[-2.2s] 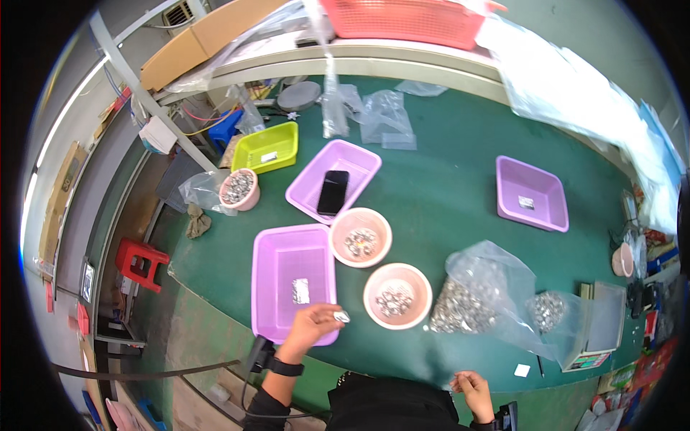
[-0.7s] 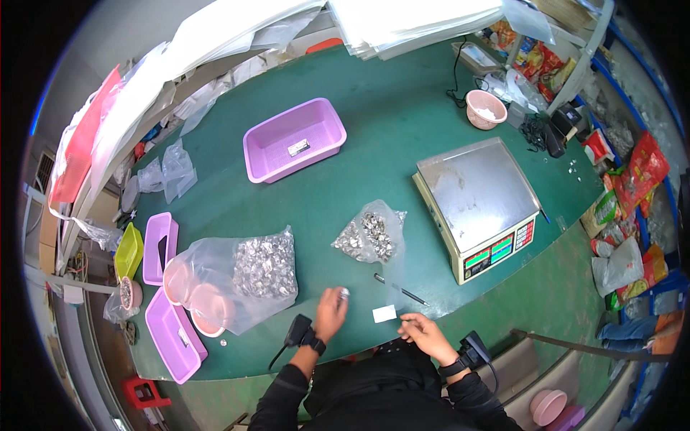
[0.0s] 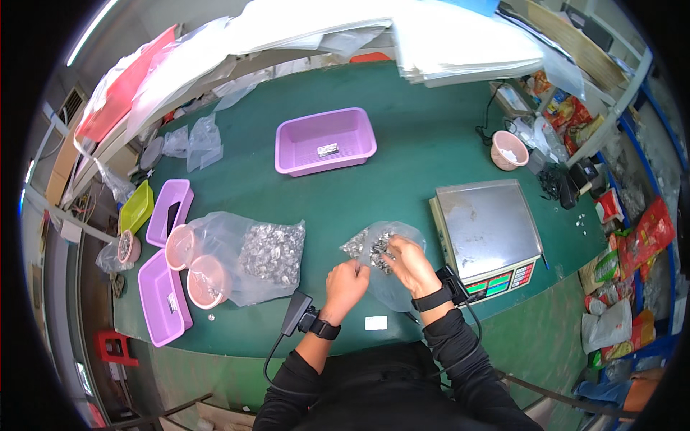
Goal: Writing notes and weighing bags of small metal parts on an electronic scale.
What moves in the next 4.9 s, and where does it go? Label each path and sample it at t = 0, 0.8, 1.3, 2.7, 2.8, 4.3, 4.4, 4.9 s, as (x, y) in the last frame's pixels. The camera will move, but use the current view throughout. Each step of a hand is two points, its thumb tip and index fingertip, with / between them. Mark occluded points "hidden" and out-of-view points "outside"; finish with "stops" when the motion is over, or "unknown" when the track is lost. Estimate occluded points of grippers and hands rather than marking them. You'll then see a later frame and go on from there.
large clear bag of metal parts: (259, 256) (259, 256) (259, 256) (258, 255) (260, 255) (282, 276) stops
small clear bag of metal parts: (377, 250) (382, 246) (376, 248) (332, 202) stops
small white paper note: (376, 322) (396, 332) (391, 242) hidden hidden (331, 206) stops
left hand: (368, 268)/(360, 276) (395, 338)/(388, 326) (378, 272)/(373, 290) (204, 276)/(224, 288) (209, 271)/(227, 286) (228, 338)/(232, 346) (229, 340)/(233, 348) (233, 363)/(236, 373)
right hand: (393, 237)/(387, 233) (403, 336)/(404, 325) (395, 247)/(401, 248) (330, 181)/(339, 187) (321, 189)/(334, 193) (291, 270)/(291, 263) (291, 272)/(292, 263) (298, 278)/(305, 273)

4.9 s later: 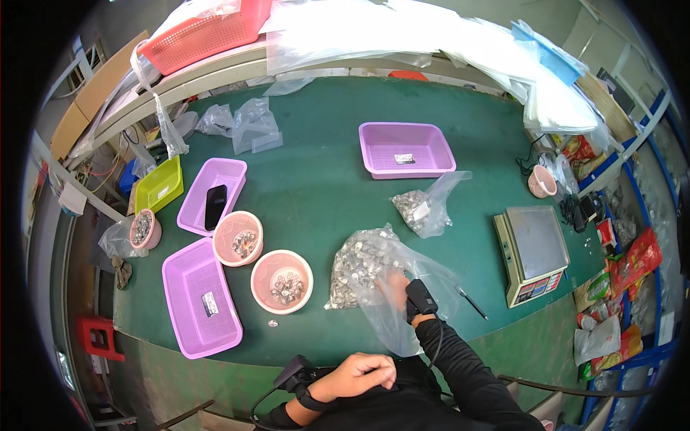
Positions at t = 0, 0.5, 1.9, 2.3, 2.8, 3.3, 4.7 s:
handful of small metal parts: hidden (413, 353) (374, 373) (395, 366) (366, 370) (358, 351) (361, 368)
left hand: (389, 370)/(387, 380) (404, 330)/(418, 335) (386, 349)/(390, 365) (395, 333)/(419, 342) (369, 348)/(373, 363) (359, 331)/(359, 343) (364, 347)/(364, 369)
right hand: (381, 280)/(387, 275) (421, 335)/(421, 334) (410, 281)/(402, 284) (419, 342)/(414, 342) (389, 285)/(392, 279) (374, 285)/(377, 279) (383, 284)/(386, 282)

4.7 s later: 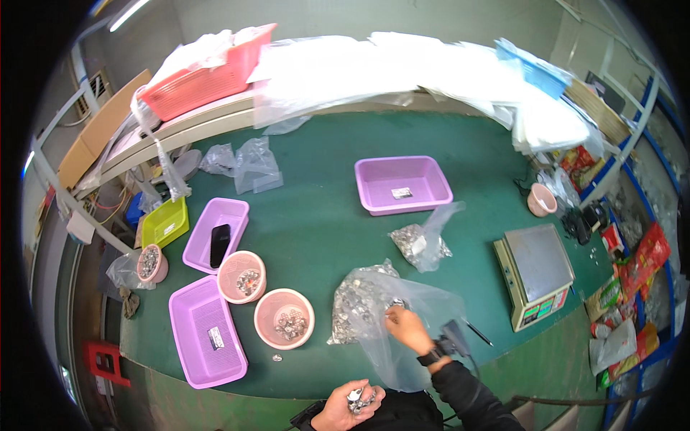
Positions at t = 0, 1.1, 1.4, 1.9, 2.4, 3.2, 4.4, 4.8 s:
handful of small metal parts: (359, 400) (349, 389) (379, 389) (353, 396) (349, 396) (342, 395) (499, 366) (529, 349)
left hand: (362, 380)/(362, 400) (342, 370)/(365, 370) (375, 369)/(398, 368) (353, 378)/(361, 389) unknown
right hand: (383, 319)/(386, 316) (399, 308)/(392, 305) (401, 385)/(399, 374) (372, 310)/(373, 295) (375, 309)/(380, 295) (386, 303)/(386, 295) (552, 321)/(557, 317) (544, 313)/(552, 307)

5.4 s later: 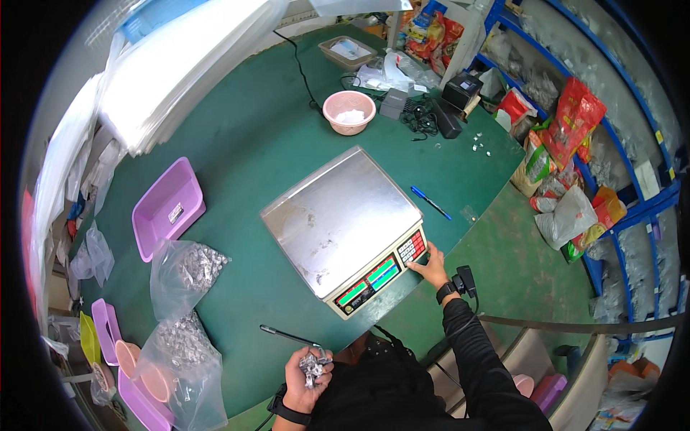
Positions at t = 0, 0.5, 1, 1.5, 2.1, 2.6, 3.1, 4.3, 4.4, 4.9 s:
handful of small metal parts: (314, 367) (311, 300) (328, 221) stops
left hand: (303, 348)/(315, 357) (299, 282)/(308, 289) (335, 220)/(330, 216) (300, 322)/(302, 324) (320, 385)/(329, 390) (316, 391)/(325, 396) (313, 382)/(323, 388) (293, 400)/(293, 402) (280, 404)/(271, 412) (206, 374)/(168, 356)
right hand: (408, 265)/(429, 242) (423, 251)/(433, 242) (448, 253)/(447, 250) (431, 244)/(432, 234) (405, 264)/(421, 227) (402, 259)/(421, 227) (405, 260)/(421, 229) (387, 311)/(394, 310) (372, 318)/(373, 313) (191, 379)/(189, 364)

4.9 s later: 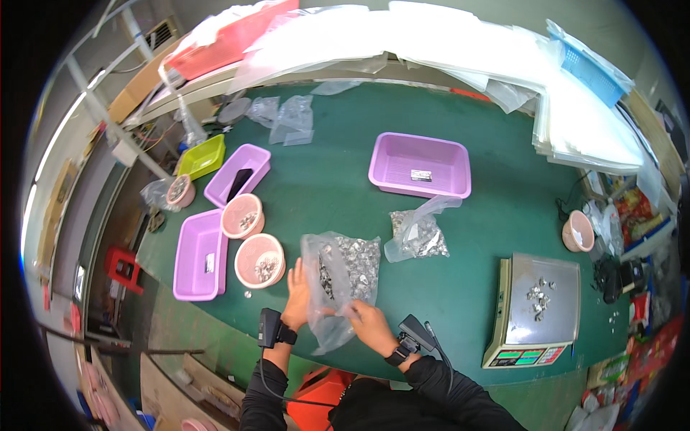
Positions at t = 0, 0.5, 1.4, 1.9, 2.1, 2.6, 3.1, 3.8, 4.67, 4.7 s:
large clear bag of metal parts: (341, 280) (339, 274) (367, 316) (367, 318) (396, 326) (551, 346) (565, 307) (572, 300) (565, 303) (565, 303)
left hand: (333, 310)/(315, 264) (330, 279)/(334, 274) (375, 349)/(388, 332) (311, 341)/(320, 338) (345, 352)/(362, 356) (502, 353)/(500, 339) (525, 296)/(519, 300) (484, 307)/(483, 304) (413, 371)/(414, 365) (409, 373)/(410, 367)
right hand: (342, 311)/(352, 297) (349, 317)/(374, 280) (357, 338)/(359, 329) (366, 325)/(368, 326) (404, 323)/(405, 328) (600, 326)/(587, 351) (608, 286)/(602, 307) (582, 312)/(587, 317) (500, 417)/(502, 418) (492, 427)/(494, 428)

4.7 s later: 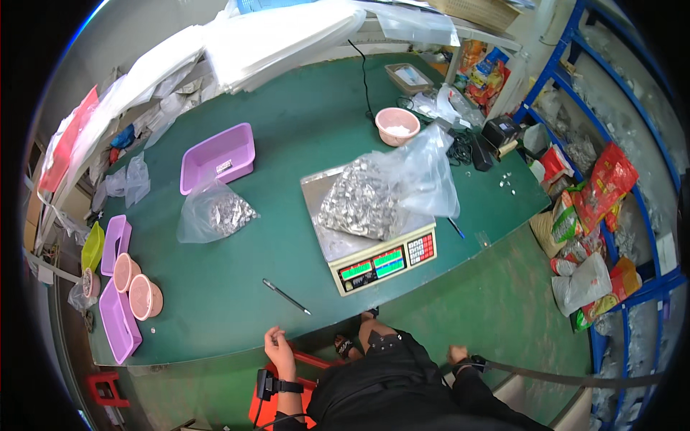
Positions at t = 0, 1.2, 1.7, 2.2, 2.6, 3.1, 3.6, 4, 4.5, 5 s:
large clear bag of metal parts: (375, 195) (375, 195) (375, 195) (368, 171) (368, 162) (365, 174) (362, 178) (362, 178) (369, 190) (353, 176)
left hand: (279, 332)/(279, 327) (311, 319)/(311, 319) (376, 285)/(358, 274) (371, 194)/(373, 189) (373, 176)/(363, 187) (389, 219)/(377, 224) (351, 233)/(341, 226) (280, 263)/(276, 263) (376, 147)/(367, 166) (375, 181)/(370, 202)
right hand: (447, 347)/(452, 346) (457, 279)/(452, 286) (428, 256)/(430, 250) (431, 197)/(427, 195) (449, 241)/(446, 241) unknown

